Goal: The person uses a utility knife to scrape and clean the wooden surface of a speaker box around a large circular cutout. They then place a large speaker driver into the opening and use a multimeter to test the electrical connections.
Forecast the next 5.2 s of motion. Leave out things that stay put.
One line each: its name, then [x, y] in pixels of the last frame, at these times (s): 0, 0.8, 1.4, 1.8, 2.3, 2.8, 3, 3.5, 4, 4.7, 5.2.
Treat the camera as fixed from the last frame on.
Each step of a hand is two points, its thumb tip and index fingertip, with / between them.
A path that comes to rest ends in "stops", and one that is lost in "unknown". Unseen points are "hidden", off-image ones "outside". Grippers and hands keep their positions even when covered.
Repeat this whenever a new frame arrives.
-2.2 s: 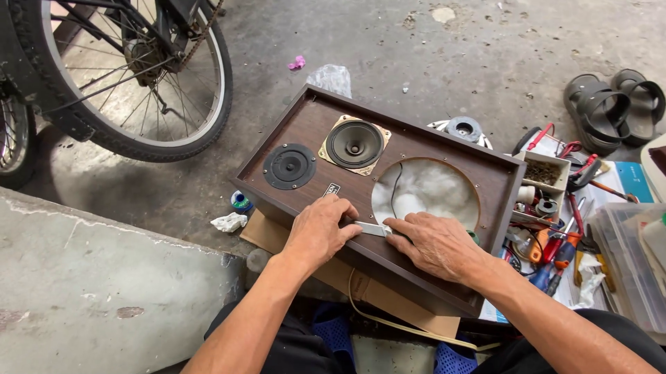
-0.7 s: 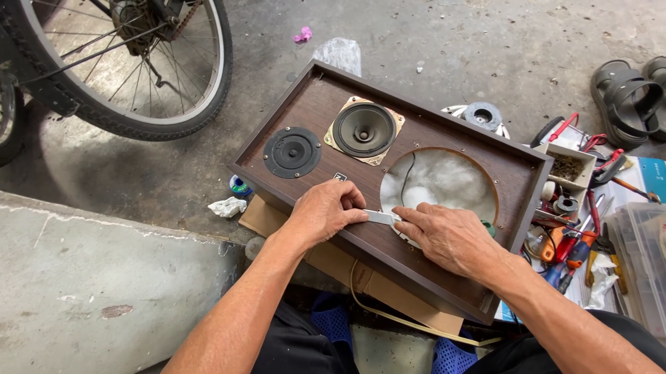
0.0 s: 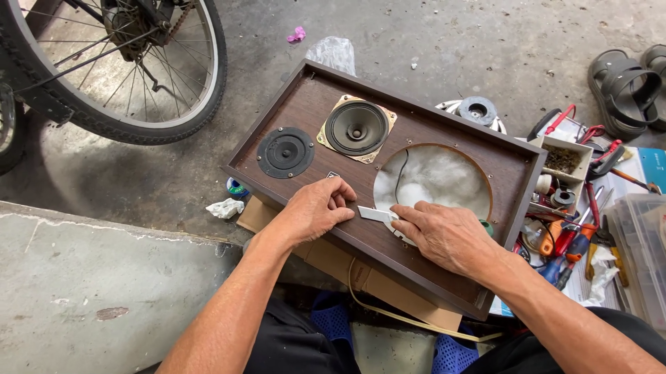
green-handled utility knife: [418, 221] [417, 222] [416, 222] [416, 224] [403, 201] [403, 205] [403, 205] [401, 205] [407, 204] stops
left hand: [349, 217]/[352, 202] [348, 216]/[351, 199] [347, 218]/[350, 198] [348, 217]/[351, 198] [343, 200]/[344, 187] [338, 191]/[340, 180] [337, 193]/[340, 181] [344, 193]/[344, 183] [360, 203]/[359, 202] stops
right hand: [396, 222]/[390, 210] [393, 222]/[390, 212] [394, 223]/[389, 214] [391, 226]/[387, 212] [398, 196]/[395, 204] [383, 203]/[393, 221] [386, 204]/[395, 221] [383, 204]/[392, 220] [388, 206]/[398, 221] [389, 205]/[407, 220] [388, 206]/[392, 217]

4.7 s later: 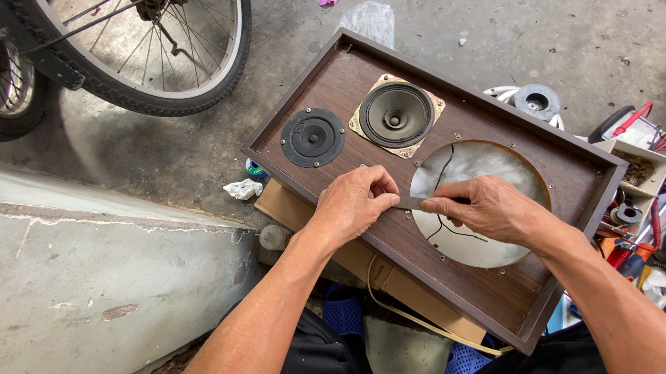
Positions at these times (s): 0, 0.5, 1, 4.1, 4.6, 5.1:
green-handled utility knife: [447, 204] [449, 207] [449, 207] hidden hidden [615, 245]
left hand: [394, 199]/[393, 202] [394, 203]/[393, 199] [396, 200]/[391, 203] [436, 268]/[426, 267] [425, 250]/[423, 250] [417, 202]/[429, 210]
right hand: [426, 206]/[445, 225] [425, 207]/[427, 219] [424, 209]/[441, 226] unknown

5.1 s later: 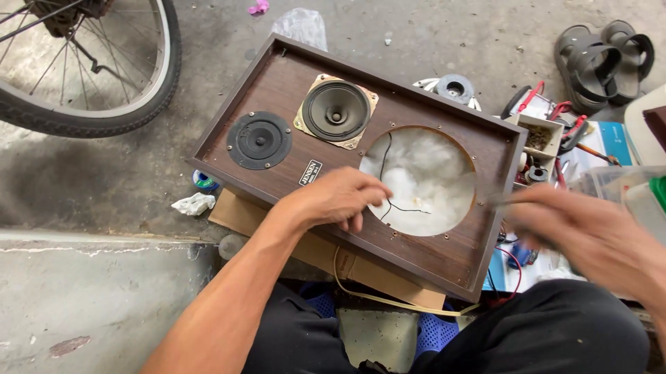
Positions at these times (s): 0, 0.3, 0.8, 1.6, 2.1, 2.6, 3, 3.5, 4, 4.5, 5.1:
green-handled utility knife: [541, 208] [416, 210] [430, 211] [433, 209] [431, 207] [436, 206] [432, 205] [437, 206] [436, 205] [434, 202] [567, 182]
left hand: [378, 195]/[390, 202] [377, 220]/[374, 212] [389, 238]/[386, 234] [395, 236]/[386, 233] [397, 237]/[384, 233] [397, 240]/[381, 234] [394, 241]/[383, 234] [397, 243]/[382, 234] [397, 244]/[379, 234] [394, 242]/[378, 233] [399, 234]/[391, 242]
right hand: [535, 212]/[520, 217] [400, 217]/[404, 228] [409, 223]/[416, 227] [416, 223]/[421, 227] [418, 225]/[423, 230] [419, 224]/[429, 229] [419, 225]/[425, 230] [420, 226]/[431, 235] [420, 225]/[431, 233] [418, 222]/[428, 228] [555, 139]/[538, 167]

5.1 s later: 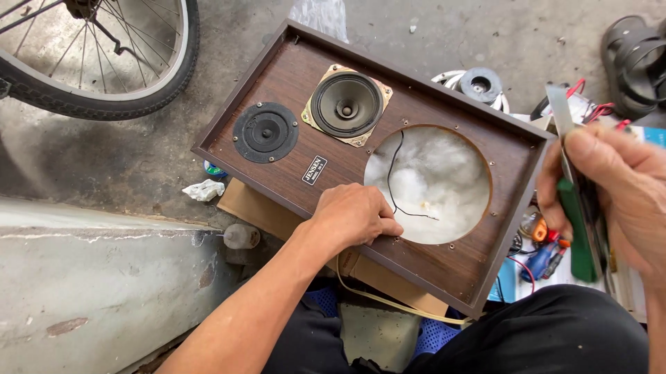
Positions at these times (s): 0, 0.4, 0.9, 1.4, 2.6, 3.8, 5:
green-handled utility knife: [578, 187] [567, 265] [524, 118] [525, 136] [417, 246] [420, 241] [413, 238]
brown wooden speaker box: [377, 163] [377, 163] [373, 166] [373, 176] [374, 171] [380, 170] [381, 170]
left hand: [395, 229]/[387, 237] [381, 212]/[385, 201] [329, 210]/[279, 201] [308, 198]/[270, 194] [365, 266]/[307, 248] stops
right hand: [568, 138]/[547, 168] [556, 217]/[524, 205] [487, 118]/[514, 133] [496, 137]/[521, 136] [391, 265]/[380, 246] [392, 260]/[384, 245] [386, 258]/[376, 241]

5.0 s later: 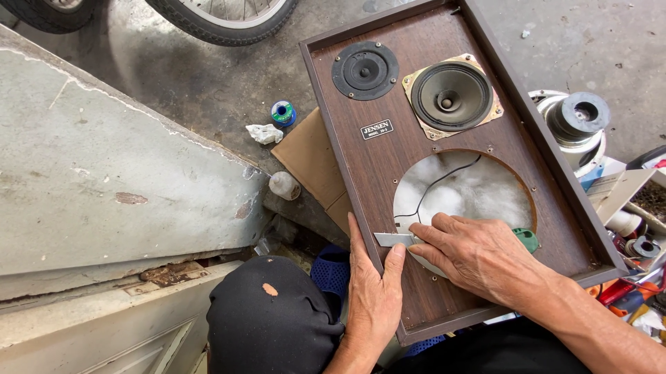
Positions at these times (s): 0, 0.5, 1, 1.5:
green-handled utility knife: [454, 240] [452, 226] [450, 217] [435, 221]
left hand: [397, 246]/[347, 216] [398, 248]/[347, 215] [384, 229]/[347, 209] [415, 262]/[346, 215]
right hand: [418, 249]/[414, 230] [424, 234]/[419, 212] [420, 216]/[435, 238] [404, 227]/[430, 246]

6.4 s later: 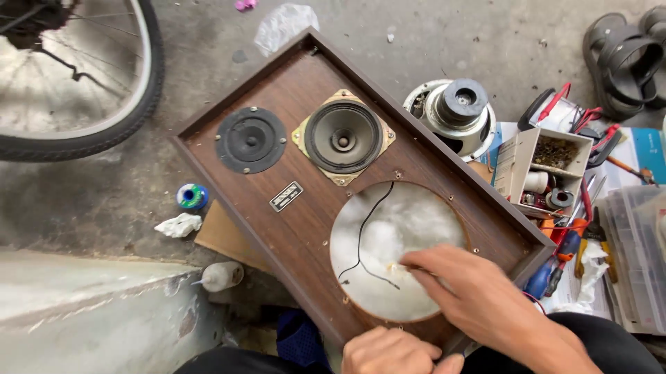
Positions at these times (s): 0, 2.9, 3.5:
brown wooden speaker box: [362, 203] [349, 196] [349, 196]
large metal-framed speaker driver: [453, 114] outside outside
left hand: [458, 344]/[432, 366] [363, 239]/[354, 218] [253, 324]/[242, 278]
right hand: [417, 279]/[407, 270] [613, 38]/outside outside

